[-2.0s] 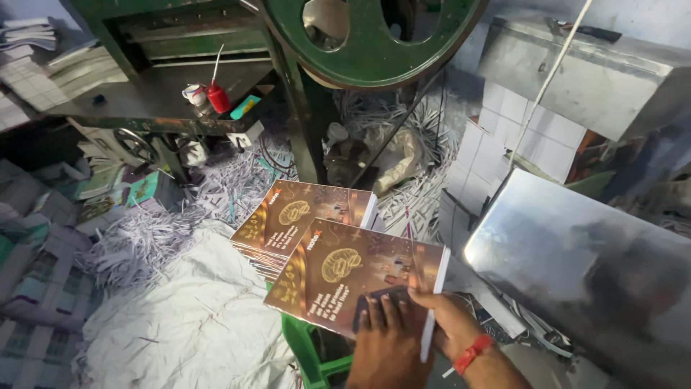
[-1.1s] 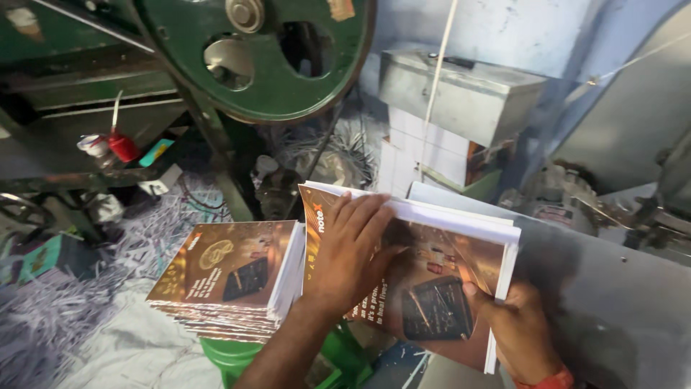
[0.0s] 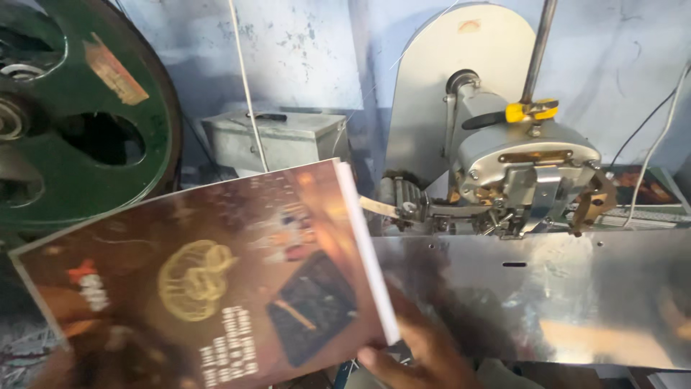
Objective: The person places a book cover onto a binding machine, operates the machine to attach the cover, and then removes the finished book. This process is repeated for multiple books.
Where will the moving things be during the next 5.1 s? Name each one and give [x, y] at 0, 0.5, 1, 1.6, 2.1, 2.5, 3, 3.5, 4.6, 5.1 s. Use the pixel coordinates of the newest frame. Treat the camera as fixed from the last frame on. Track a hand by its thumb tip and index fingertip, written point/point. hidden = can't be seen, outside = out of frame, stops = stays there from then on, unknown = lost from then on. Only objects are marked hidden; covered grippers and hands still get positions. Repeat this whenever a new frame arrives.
brown noteX notebook: [211, 276] [303, 277] [395, 304] [440, 300] [448, 300] [447, 299] [445, 300] [451, 299] [448, 304] [493, 301]
left hand: [156, 329]/[159, 315] [228, 252]/[222, 259] [308, 242]/[307, 235] [343, 246]/[345, 232] [347, 254]/[350, 234] [349, 253]/[351, 233] [355, 235]/[356, 228] [361, 238]/[360, 230] [368, 238]/[367, 232] [404, 241]/[403, 232]
right hand: [366, 347]/[360, 288] [369, 265]/[370, 276] [468, 246]/[464, 247] [516, 241]/[533, 239] [531, 234]/[533, 228] [524, 236]/[528, 226] [521, 236]/[525, 228] [527, 235]/[530, 227] [531, 237]/[532, 232] [585, 234]/[581, 228]

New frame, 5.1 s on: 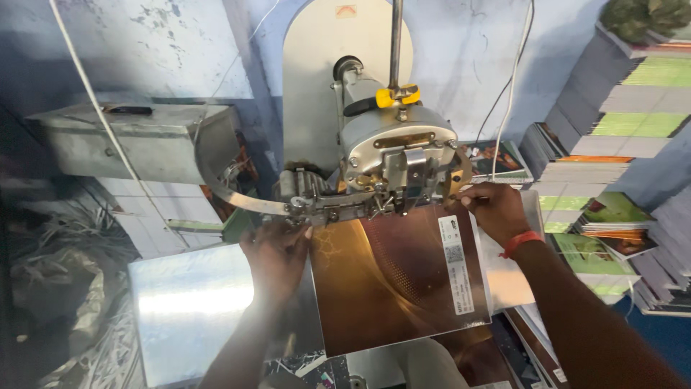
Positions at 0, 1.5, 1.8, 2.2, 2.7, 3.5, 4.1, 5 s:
brown noteX notebook: [397, 277] [443, 268] [443, 267] [445, 266] [454, 267] [591, 193] [653, 285] [589, 340]
left hand: [306, 236]/[305, 227] [353, 236]/[353, 221] [357, 234]/[356, 220] [362, 235]/[354, 218] [362, 240]/[346, 216] stops
right hand: [465, 200]/[462, 196] [441, 223]/[424, 202] [447, 221]/[429, 202] [451, 220]/[430, 203] [443, 239]/[448, 202] [617, 190]/[632, 181] [666, 250]/[672, 232] [392, 242]/[399, 218]

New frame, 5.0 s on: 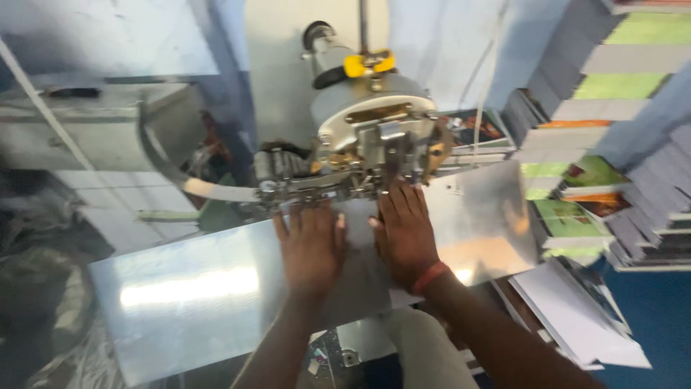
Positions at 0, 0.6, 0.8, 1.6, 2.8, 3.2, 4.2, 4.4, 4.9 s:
left hand: [341, 223]/[326, 200] [232, 290]/[205, 253] [122, 349]/[73, 320] outside outside outside outside outside outside
right hand: [374, 221]/[381, 196] [265, 276]/[255, 237] [206, 309]/[188, 267] outside outside/[110, 380] [214, 345]/[203, 318] [154, 352]/[160, 291] outside/[93, 365] [165, 317]/[167, 318]

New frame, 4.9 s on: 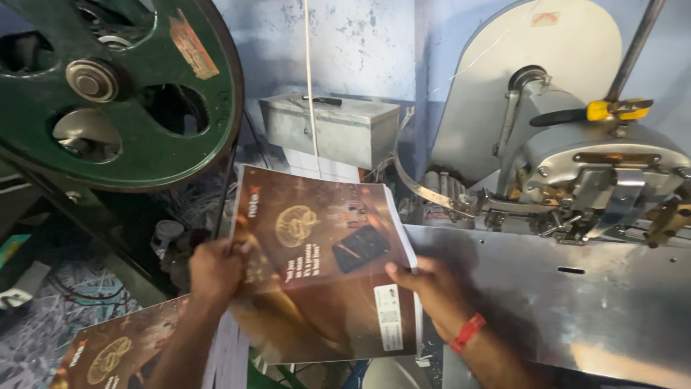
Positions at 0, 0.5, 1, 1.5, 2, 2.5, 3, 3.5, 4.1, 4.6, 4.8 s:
brown noteX notebook: [322, 268] [392, 282] [407, 274] [398, 282] [398, 282] [400, 279] [402, 281] [402, 282] [403, 280] [434, 286] [457, 292]
left hand: [246, 248]/[246, 246] [313, 225]/[311, 219] [314, 231]/[320, 214] [315, 231]/[319, 214] [314, 236]/[320, 214] [314, 237]/[322, 213] [317, 240]/[322, 211] [317, 243]/[322, 211] [325, 224]/[328, 210] [352, 222]/[355, 210] [377, 224]/[381, 214]
right hand: [390, 270]/[384, 273] [459, 239]/[457, 243] [494, 246]/[497, 226] [412, 253]/[410, 221] [405, 244]/[405, 217] [404, 242]/[403, 215] [409, 242]/[409, 213] [413, 240]/[413, 211] [416, 242]/[419, 217] [455, 254]/[455, 224] [488, 268]/[493, 236]

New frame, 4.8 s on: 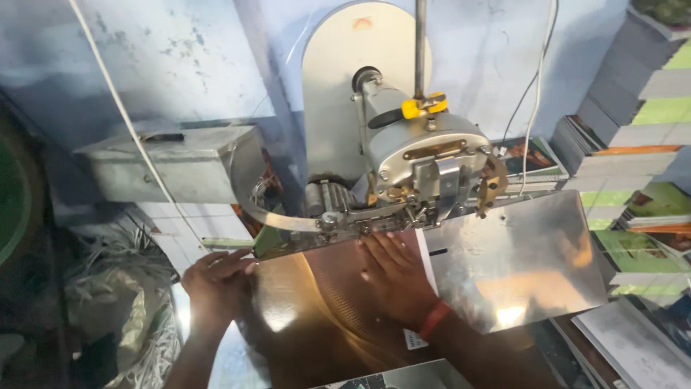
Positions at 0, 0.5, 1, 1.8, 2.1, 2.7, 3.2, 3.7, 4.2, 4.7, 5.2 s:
brown noteX notebook: [345, 308] [383, 309] [382, 309] [435, 295] [436, 294] [442, 294] [476, 285] [488, 284] [486, 282] [495, 276] [684, 197]
left hand: [247, 267]/[248, 255] [291, 267]/[295, 251] [290, 265]/[295, 251] [347, 259]/[341, 241] [348, 258]/[342, 240] [354, 258]/[349, 244] [387, 255]/[382, 233] [396, 254]/[388, 235] [398, 254]/[389, 236] [393, 258]/[376, 232] [389, 261]/[376, 236]
right hand: [365, 274]/[360, 241] [457, 228]/[455, 217] [458, 221]/[454, 215] [504, 209]/[498, 205] [504, 209]/[499, 204] [509, 207]/[505, 208] [539, 200]/[534, 201] [545, 199]/[542, 199] [541, 197]/[540, 199] [512, 226]/[512, 215] outside

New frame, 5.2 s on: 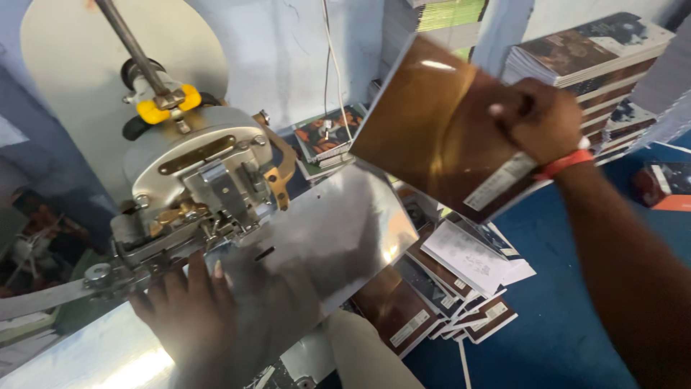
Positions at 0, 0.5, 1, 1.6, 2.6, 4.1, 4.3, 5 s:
brown noteX notebook: [453, 128] [519, 151] [442, 261] [442, 261] hidden hidden hidden hidden
left hand: [219, 274]/[193, 252] [214, 273]/[189, 259] [215, 276]/[189, 253] [186, 325]/[155, 293] outside outside outside outside
right hand: [490, 108]/[504, 102] [559, 117]/[567, 106] [451, 135]/[447, 128] [240, 284]/[224, 269] outside outside outside outside

